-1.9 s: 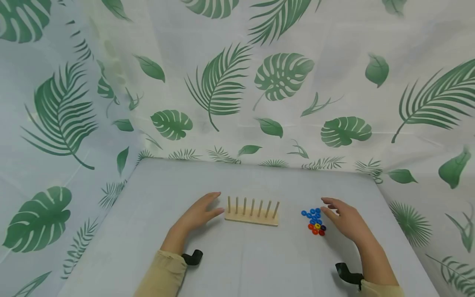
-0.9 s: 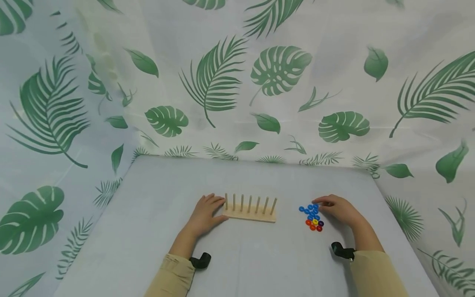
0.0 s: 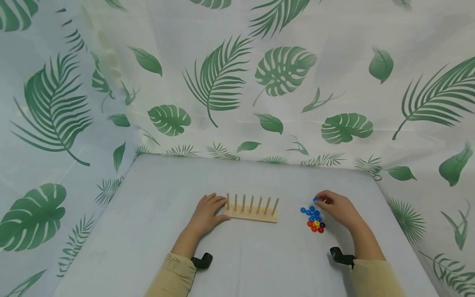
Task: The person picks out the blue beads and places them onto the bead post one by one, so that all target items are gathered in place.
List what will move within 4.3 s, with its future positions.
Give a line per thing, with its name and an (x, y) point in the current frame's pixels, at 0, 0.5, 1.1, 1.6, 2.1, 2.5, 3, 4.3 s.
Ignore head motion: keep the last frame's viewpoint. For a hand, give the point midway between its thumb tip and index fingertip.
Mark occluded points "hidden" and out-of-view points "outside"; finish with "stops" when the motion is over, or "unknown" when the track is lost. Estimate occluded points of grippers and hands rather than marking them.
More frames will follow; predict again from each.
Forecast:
blue bead: (315, 200) (289, 196) (278, 197) (276, 204) (274, 210) stops
right hand: (321, 201) (296, 197) (284, 199) (283, 204) (281, 211) (280, 212) (280, 213) (303, 200)

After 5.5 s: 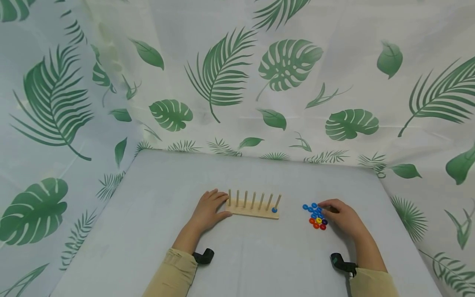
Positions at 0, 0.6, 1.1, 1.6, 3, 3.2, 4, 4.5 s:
blue bead: (319, 210) (319, 209) (320, 208) (322, 202) (298, 195) (291, 194) (280, 196) (278, 201)
right hand: (327, 208) (326, 209) (326, 208) (327, 203) (304, 196) (297, 195) (287, 197) (284, 201)

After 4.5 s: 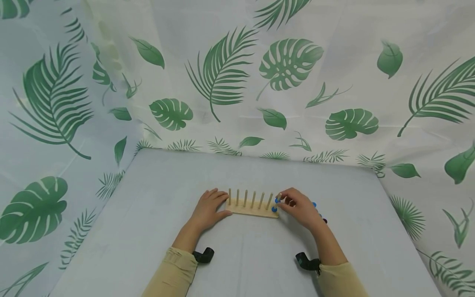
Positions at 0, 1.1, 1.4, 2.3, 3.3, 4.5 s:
right hand: (284, 201) (282, 207) (282, 207) (293, 199) (325, 198) (320, 203)

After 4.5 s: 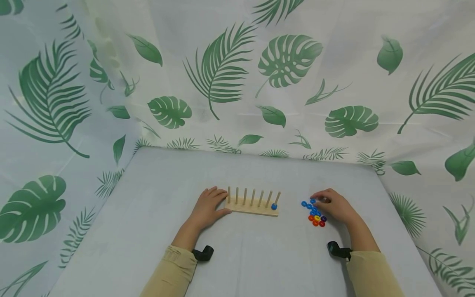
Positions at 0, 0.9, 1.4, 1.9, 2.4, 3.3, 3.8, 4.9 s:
blue bead: (313, 201) (314, 199) (308, 192) (296, 191) (286, 191) (280, 192) (278, 197) (275, 204)
right hand: (320, 201) (320, 199) (314, 193) (302, 192) (293, 192) (286, 193) (285, 196) (281, 204)

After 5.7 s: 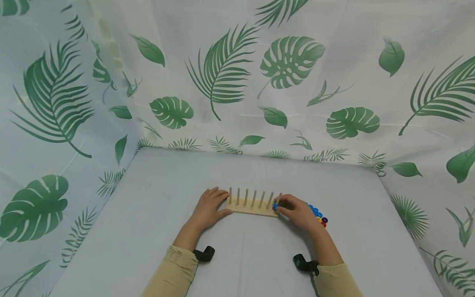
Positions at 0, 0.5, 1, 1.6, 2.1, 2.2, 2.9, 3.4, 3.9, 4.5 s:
right hand: (283, 205) (294, 199) (321, 197) (326, 210) (324, 211) (324, 211) (326, 210) stops

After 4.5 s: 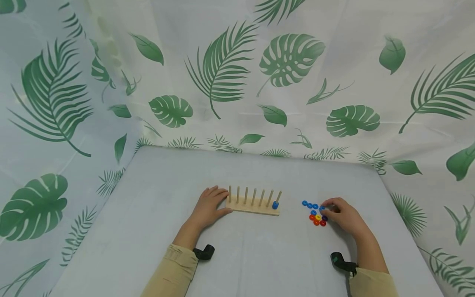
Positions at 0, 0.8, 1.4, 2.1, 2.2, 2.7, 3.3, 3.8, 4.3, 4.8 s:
blue bead: (322, 209) (321, 200) (303, 193) (287, 189) (285, 189) (281, 190) (278, 196) (276, 201) stops
right hand: (328, 209) (326, 201) (308, 194) (294, 190) (292, 190) (289, 191) (286, 196) (284, 201) stops

